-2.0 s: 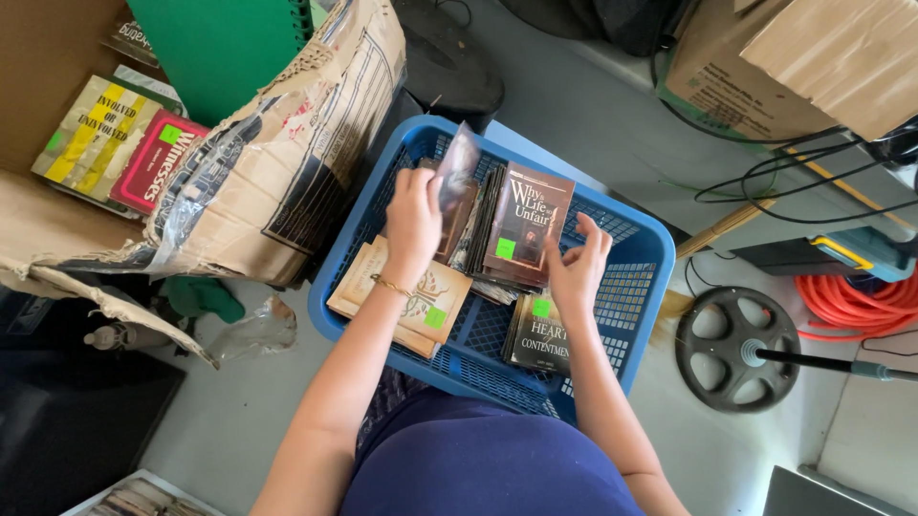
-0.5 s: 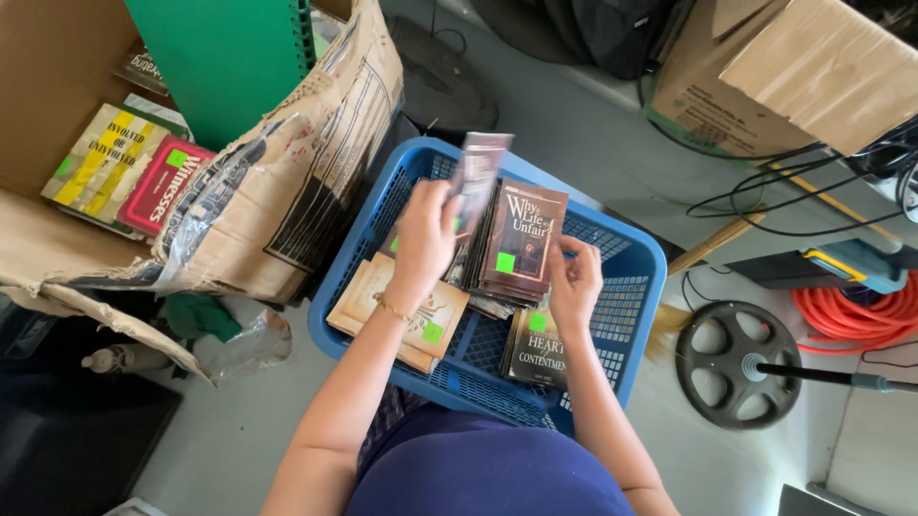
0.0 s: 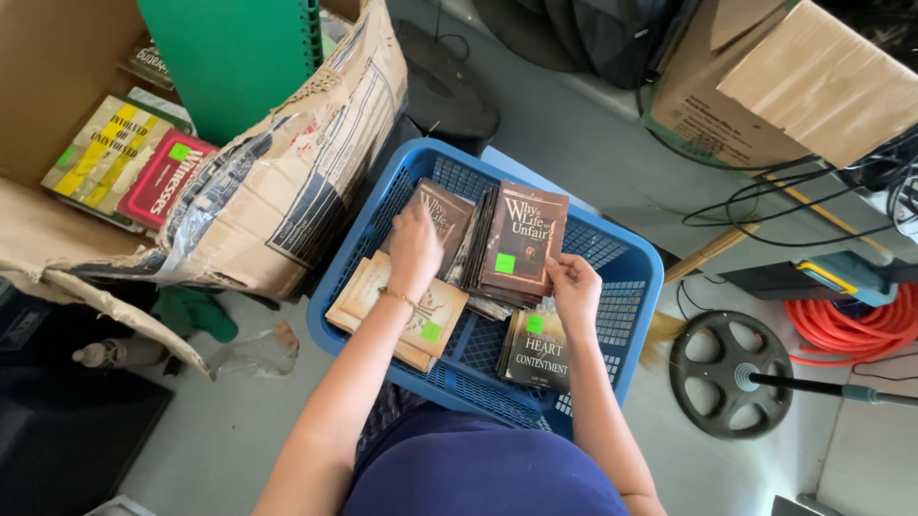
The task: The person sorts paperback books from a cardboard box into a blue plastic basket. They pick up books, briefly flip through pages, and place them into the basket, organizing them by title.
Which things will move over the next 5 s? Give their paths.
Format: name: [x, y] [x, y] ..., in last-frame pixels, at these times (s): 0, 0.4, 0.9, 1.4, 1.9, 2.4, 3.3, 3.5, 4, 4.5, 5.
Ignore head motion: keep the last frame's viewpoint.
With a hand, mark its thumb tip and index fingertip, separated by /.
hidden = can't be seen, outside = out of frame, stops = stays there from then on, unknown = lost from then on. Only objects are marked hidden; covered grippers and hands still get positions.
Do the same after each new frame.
brown Why Is Life Unfair booklet: [442, 219] [442, 219] [452, 180] [531, 241] [528, 239] hidden hidden hidden hidden hidden hidden
brown Why Is Life Unfair booklet: hidden hidden hidden [424, 219] [444, 231] [532, 215] [525, 226] stops
Heart of Contentment booklet: [539, 348] [539, 348] [539, 348] [539, 348] [539, 348] [539, 348] [539, 348] [547, 349] [492, 263] [440, 234] [450, 230]
left hand: [443, 227]/[429, 213] [429, 241]/[408, 220] [440, 201]/[433, 194] [470, 222]/[465, 213] [440, 240]/[417, 216] [504, 209]/[498, 199] [500, 252]/[501, 232] [512, 277]/[521, 274] [481, 252]/[479, 248] [415, 218]/[424, 188] [503, 278]/[505, 279]
right hand: [550, 260]/[552, 258] [550, 260]/[553, 258] [546, 264]/[564, 247] [550, 254]/[551, 249] [548, 257]/[555, 248] [570, 249]/[568, 239] [556, 324]/[559, 305] [561, 334]/[565, 314] [613, 281]/[616, 271] [545, 328]/[561, 311] [548, 332]/[563, 319]

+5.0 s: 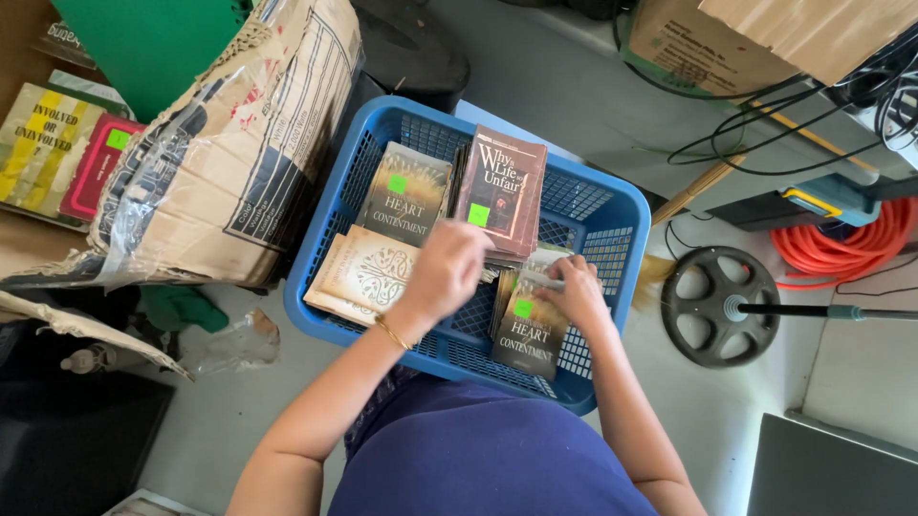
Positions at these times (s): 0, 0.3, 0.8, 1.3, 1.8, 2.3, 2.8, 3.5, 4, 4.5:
Heart of Contentment booklet: [531, 325] [543, 315] [401, 171] [399, 186] [416, 207] stops
Heart of Contentment booklet: hidden hidden [525, 315] [525, 315] [525, 315] [525, 315] [531, 326] [599, 325] [658, 370] [508, 261]
left hand: [484, 244]/[487, 245] [528, 321]/[522, 298] [384, 182]/[379, 151] [374, 188]/[378, 149] [402, 208]/[397, 167] [397, 199]/[397, 173] [397, 183]/[401, 173] [589, 307]/[573, 276] [599, 351]/[597, 331] [478, 242]/[473, 220]
right hand: [536, 295]/[550, 280] [573, 270]/[575, 259] [550, 282]/[549, 258] [544, 289]/[543, 265] [541, 298]/[539, 273] [541, 294]/[543, 277] [545, 291]/[541, 275] [609, 288]/[627, 258] [653, 328]/[657, 333] [519, 277]/[522, 273]

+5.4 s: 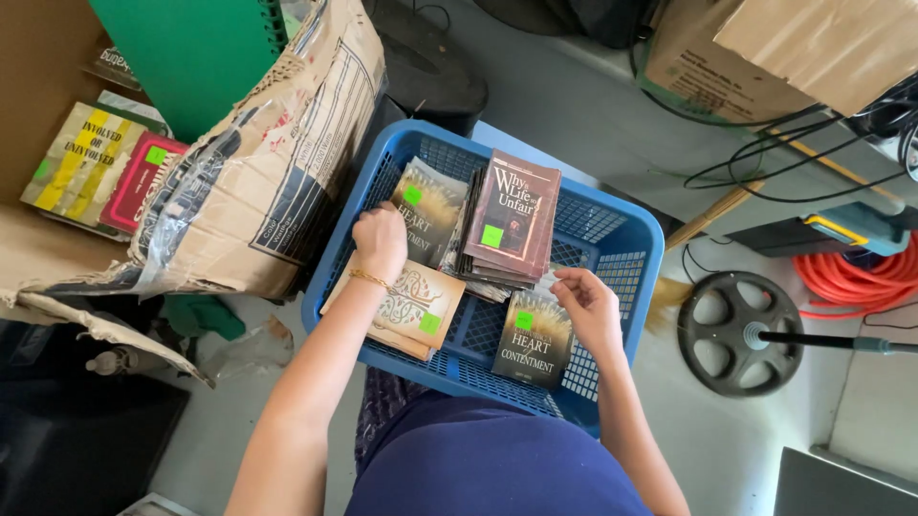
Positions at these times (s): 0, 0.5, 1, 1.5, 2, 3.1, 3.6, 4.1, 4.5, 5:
Heart of Contentment booklet: [535, 337] [535, 337] [535, 337] [535, 337] [557, 349] [434, 216] [418, 217] [418, 217] hidden hidden
Heart of Contentment booklet: hidden hidden hidden hidden hidden [534, 338] [534, 338] [559, 344] [407, 205] [434, 223]
left hand: [392, 218]/[390, 222] [425, 217]/[398, 182] [404, 197]/[401, 200] [447, 206]/[447, 195] [547, 320]/[544, 275] [423, 209]/[415, 181] [466, 205]/[473, 193] [544, 309]/[550, 277] [383, 164]/[388, 145] [431, 201]/[420, 174]
right hand: [556, 287]/[555, 278] [555, 296]/[553, 285] [559, 300]/[556, 289] [549, 312]/[547, 284] [573, 333]/[581, 320] [549, 305]/[551, 281] [537, 310]/[547, 294] [581, 314]/[579, 289] [588, 259]/[589, 252] [552, 301]/[551, 281]

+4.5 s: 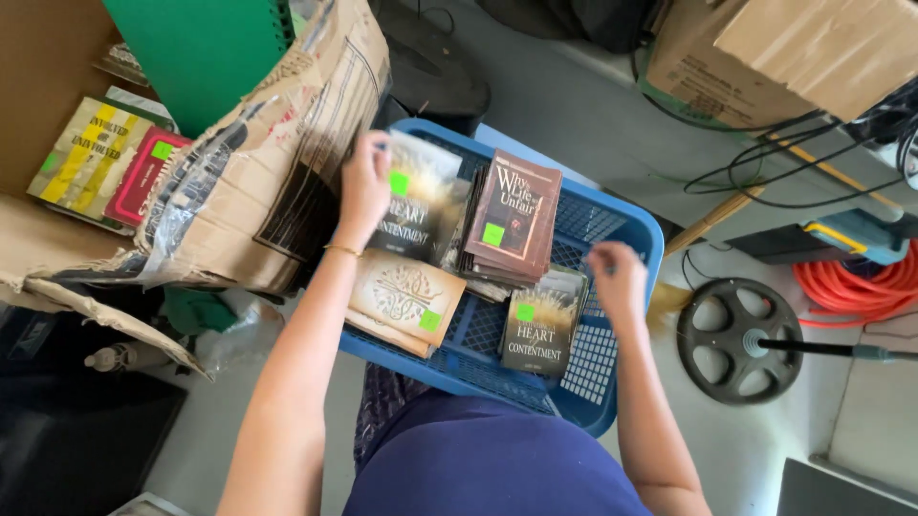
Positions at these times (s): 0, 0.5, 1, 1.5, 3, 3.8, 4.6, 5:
Heart of Contentment booklet: [412, 196] [437, 216] [438, 209] [438, 209] hidden hidden hidden hidden
Heart of Contentment booklet: [539, 328] [539, 328] [539, 328] [558, 301] [416, 195] hidden hidden hidden
Heart of Contentment booklet: hidden hidden hidden hidden [549, 337] [428, 198] [432, 205] [432, 205]
left hand: [388, 157]/[393, 139] [434, 196]/[424, 170] [443, 198]/[427, 169] [537, 284]/[546, 249] [461, 208]/[463, 202] [413, 183]/[407, 169] [451, 220]/[432, 179] [453, 221]/[436, 176]
right hand: [590, 256]/[592, 249] [554, 298]/[553, 279] [544, 308]/[558, 292] [595, 277]/[596, 254] [557, 315]/[563, 296] [574, 275]/[579, 262] [566, 285]/[572, 271] [555, 307]/[558, 280]

